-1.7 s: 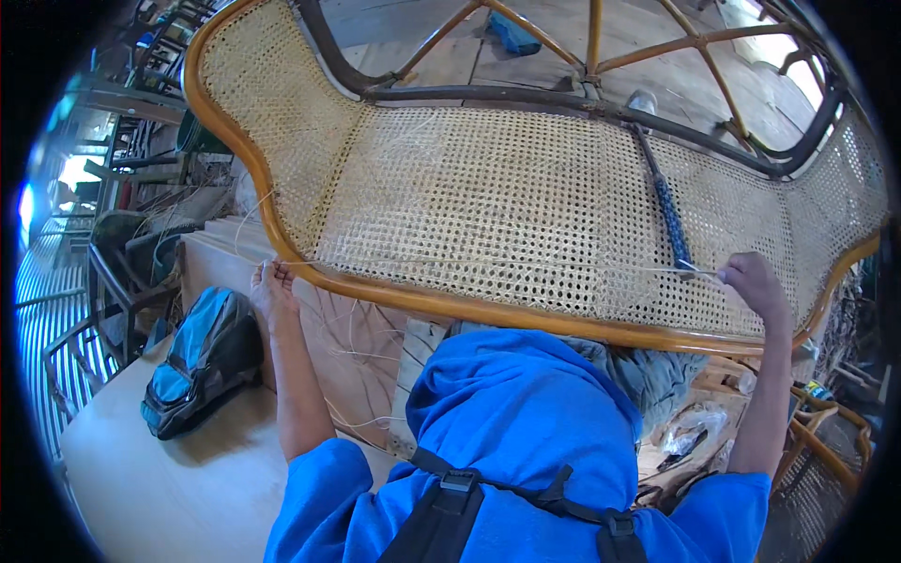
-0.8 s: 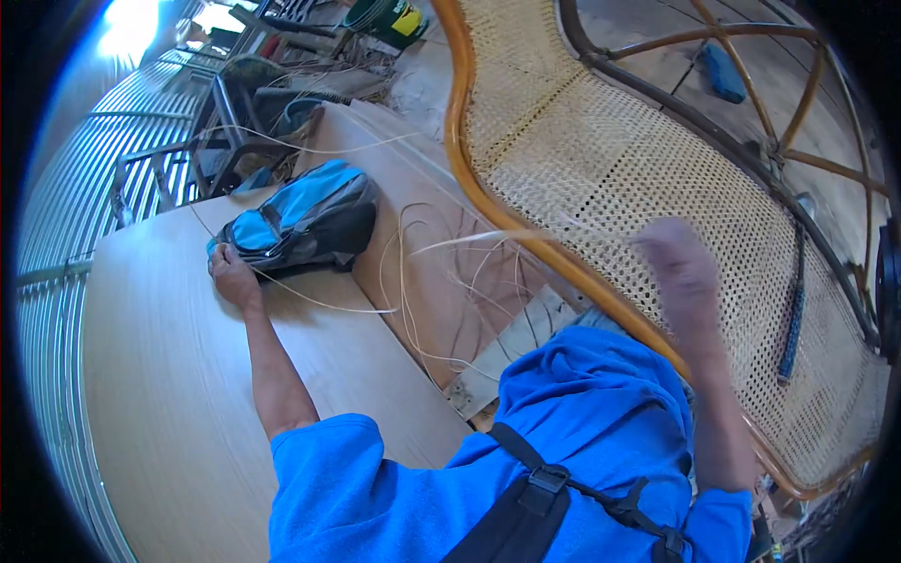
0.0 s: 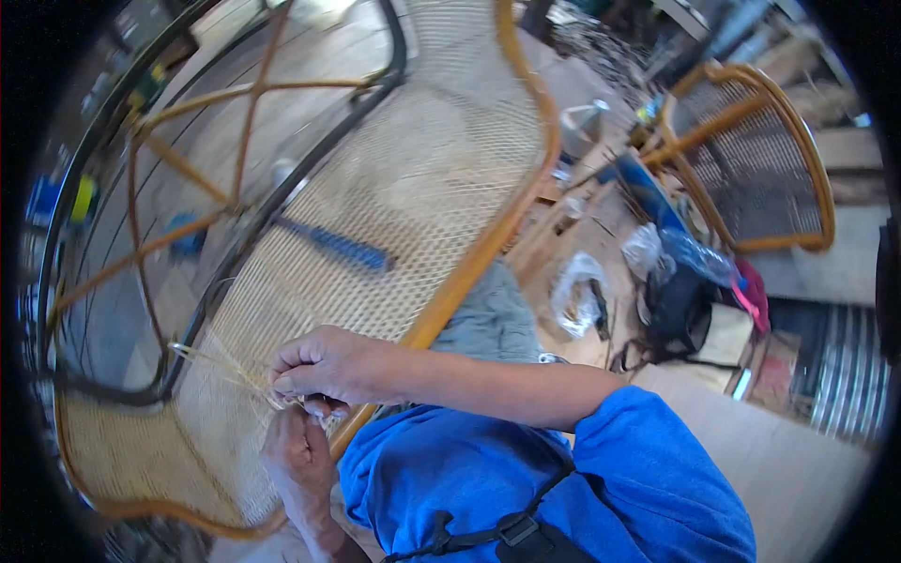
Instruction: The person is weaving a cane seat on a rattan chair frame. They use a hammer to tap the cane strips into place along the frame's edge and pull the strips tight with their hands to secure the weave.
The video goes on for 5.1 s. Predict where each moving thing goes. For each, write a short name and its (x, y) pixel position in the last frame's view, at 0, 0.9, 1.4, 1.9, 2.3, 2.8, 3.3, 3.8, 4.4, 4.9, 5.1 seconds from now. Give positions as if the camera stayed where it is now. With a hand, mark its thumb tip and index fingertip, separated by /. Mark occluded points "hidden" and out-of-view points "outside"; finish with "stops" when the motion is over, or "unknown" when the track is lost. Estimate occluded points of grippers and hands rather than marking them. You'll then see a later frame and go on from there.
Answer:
thin cane strip: (239, 374) (658, 222) hidden hidden hidden hidden hidden hidden hidden hidden hidden
long thin cane strip: outside outside outside outside outside (331, 540) (326, 508) outside (292, 388) (400, 248) (442, 224)
left hand: (310, 420)/(302, 408) (291, 422)/(284, 402) (274, 454)/(263, 437) (315, 541)/(319, 544) (342, 505)/(355, 511) (332, 547)/(338, 537) (318, 551)/(320, 554) outside (271, 485)/(252, 477) (307, 362)/(307, 360) (265, 375)/(263, 377)
right hand: (278, 388)/(279, 397) (678, 251)/(679, 250) (633, 191)/(638, 179) (405, 126)/(414, 128) (295, 357)/(287, 357) (325, 482)/(324, 478) (316, 444)/(329, 448) (410, 101)/(387, 97) (286, 301)/(282, 293) (478, 163)/(476, 160) (527, 164)/(526, 163)

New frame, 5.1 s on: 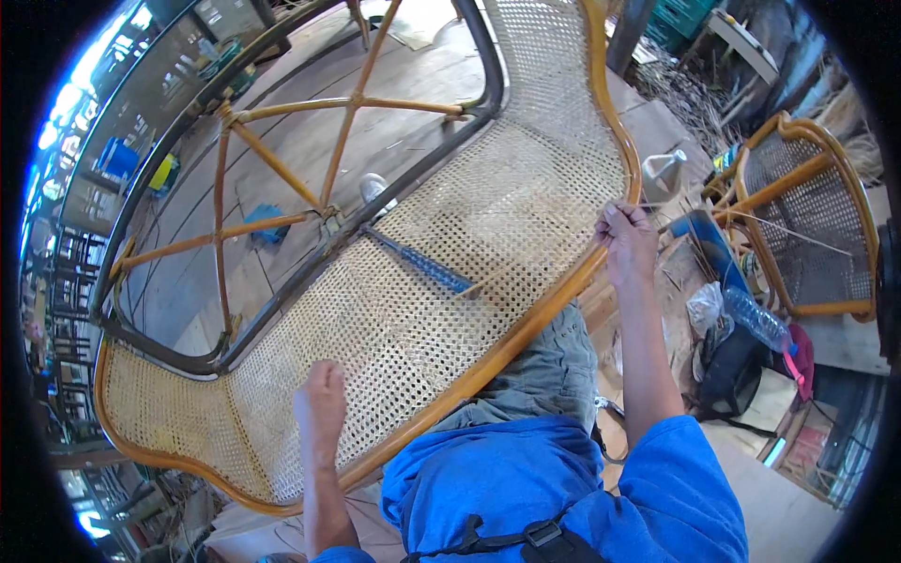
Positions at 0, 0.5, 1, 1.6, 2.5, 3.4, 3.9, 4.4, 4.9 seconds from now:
long thin cane strip: (528, 256) (587, 247) (558, 285) (557, 298) (515, 325) (492, 349) (489, 359) (482, 371) (475, 397)
small dark-handled knife: hidden (655, 360) (655, 360) (687, 367) (551, 333) (487, 409) (482, 417) (490, 411) (515, 380)
left hand: (337, 369)/(333, 369) (314, 338)/(322, 340) (476, 361)/(473, 363) (499, 380)/(495, 378) (463, 385)/(461, 384) (449, 418)/(450, 418) (453, 411)/(453, 407) (422, 451)/(422, 449) (375, 484)/(378, 482)
right hand: (610, 207)/(610, 205) (726, 225)/(720, 240) (660, 377)/(650, 381) (710, 379)/(703, 376) (565, 273)/(562, 278) (475, 391)/(475, 391) (461, 403)/(462, 401) (470, 398)/(468, 400) (517, 362)/(512, 365)

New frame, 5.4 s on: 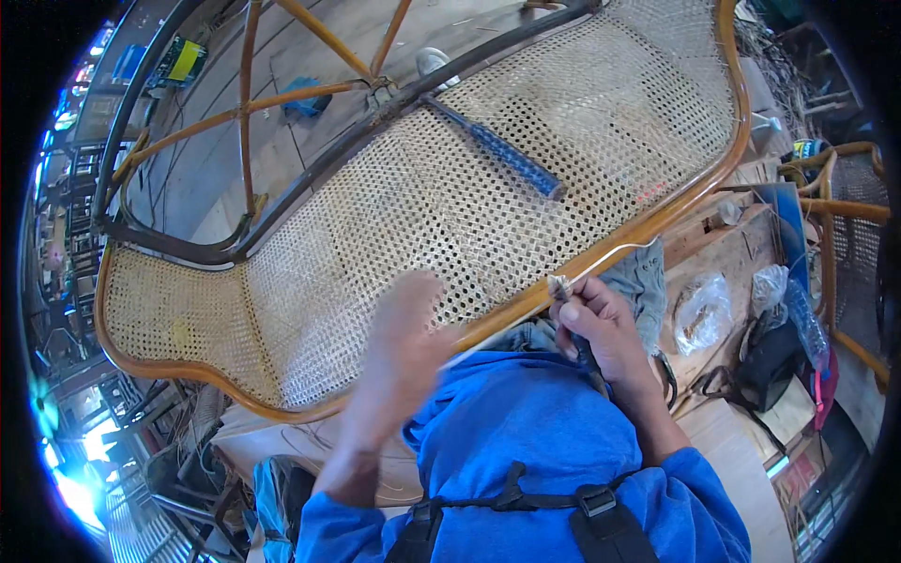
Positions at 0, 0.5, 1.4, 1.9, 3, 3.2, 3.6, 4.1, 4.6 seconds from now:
long thin cane strip: (542, 307) (565, 299) (551, 367) (557, 299) (537, 302) (538, 312) (539, 303) (507, 353) (498, 350)
small dark-handled knife: (583, 348) (575, 372) (646, 381) (567, 374) (586, 369) (586, 370) (559, 369) (565, 372) (591, 347)
left hand: (448, 324)/(434, 283) (505, 359)/(505, 354) (380, 407)/(370, 388) (521, 334)/(521, 329) (495, 352)/(494, 348) (516, 336)/(514, 336) (509, 339)/(507, 336) (449, 413)/(451, 409) (399, 433)/(391, 413)
right hand: (566, 304)/(561, 298) (556, 327)/(547, 328) (634, 363)/(628, 321) (542, 333)/(537, 326) (553, 331)/(538, 303) (546, 317)/(536, 298) (521, 339)/(514, 325) (533, 340)/(524, 334) (571, 305)/(563, 297)

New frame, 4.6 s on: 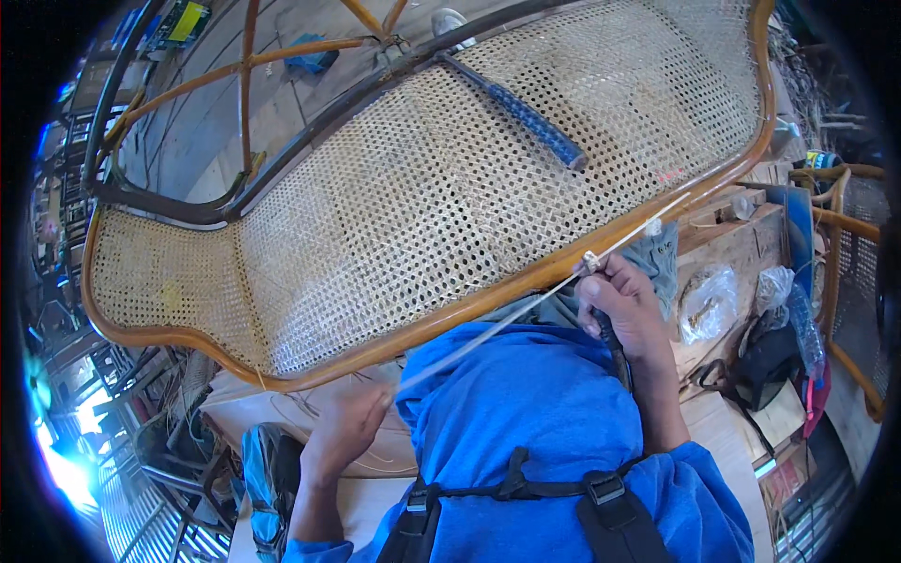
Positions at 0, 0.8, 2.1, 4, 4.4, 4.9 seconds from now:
long thin cane strip: (507, 321) (525, 281) (507, 329) (525, 309) (491, 344) (474, 332)
small dark-handled knife: (605, 327) (597, 347) (581, 347) (566, 361) (588, 343) (622, 327)
left hand: (394, 404)/(387, 382) (510, 303)/(514, 312) (422, 410)/(421, 407) (511, 328)/(511, 323) (431, 398)/(429, 396) (456, 360)/(460, 357)
right hand: (589, 280)/(580, 271) (559, 299)/(558, 279) (551, 305)/(545, 295) (533, 326)/(517, 307) (561, 295)/(550, 296) (593, 281)/(577, 260)

